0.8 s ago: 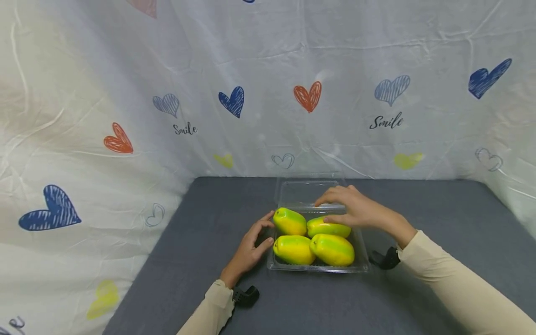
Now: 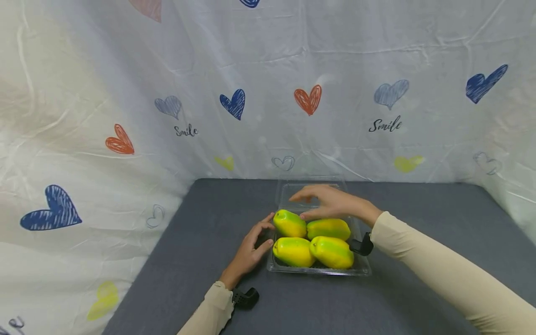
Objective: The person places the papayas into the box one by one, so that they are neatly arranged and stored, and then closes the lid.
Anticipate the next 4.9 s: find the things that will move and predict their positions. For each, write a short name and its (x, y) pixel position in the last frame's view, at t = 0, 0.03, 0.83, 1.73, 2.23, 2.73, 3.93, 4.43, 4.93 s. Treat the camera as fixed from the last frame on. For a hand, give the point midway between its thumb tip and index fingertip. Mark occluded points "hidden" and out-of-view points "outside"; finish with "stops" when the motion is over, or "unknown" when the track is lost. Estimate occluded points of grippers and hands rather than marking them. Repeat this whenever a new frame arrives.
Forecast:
right hand: (294, 211) (293, 211) (281, 218) (280, 216) (282, 221) (285, 223) (337, 191) (351, 193) (347, 192)

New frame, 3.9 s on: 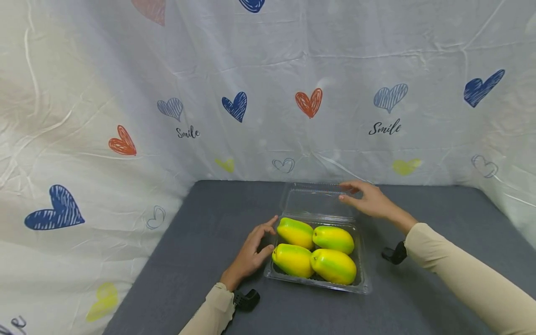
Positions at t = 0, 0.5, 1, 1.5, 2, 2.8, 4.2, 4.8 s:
right hand: (338, 193) (351, 195) (347, 193) (348, 186) (350, 180) (358, 191) (363, 233) (356, 232)

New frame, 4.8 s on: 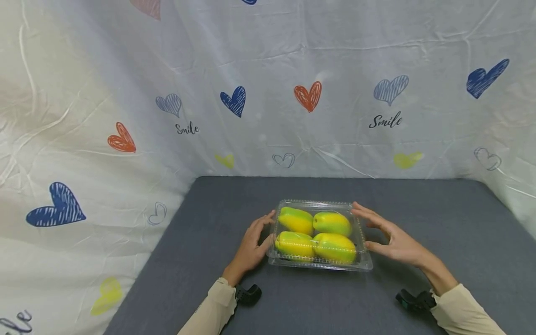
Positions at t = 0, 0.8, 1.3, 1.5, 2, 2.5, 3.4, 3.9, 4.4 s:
clear plastic clamshell box: (318, 236) (319, 235) (318, 232) (318, 232) (317, 231) (314, 224) (313, 217) (312, 218) (312, 222)
left hand: (274, 230) (272, 230) (270, 230) (271, 236) (271, 237) (274, 237) (272, 240) (272, 243) (269, 246)
right hand: (356, 227) (358, 222) (363, 220) (362, 225) (359, 235) (356, 233) (355, 244) (354, 245) (355, 249)

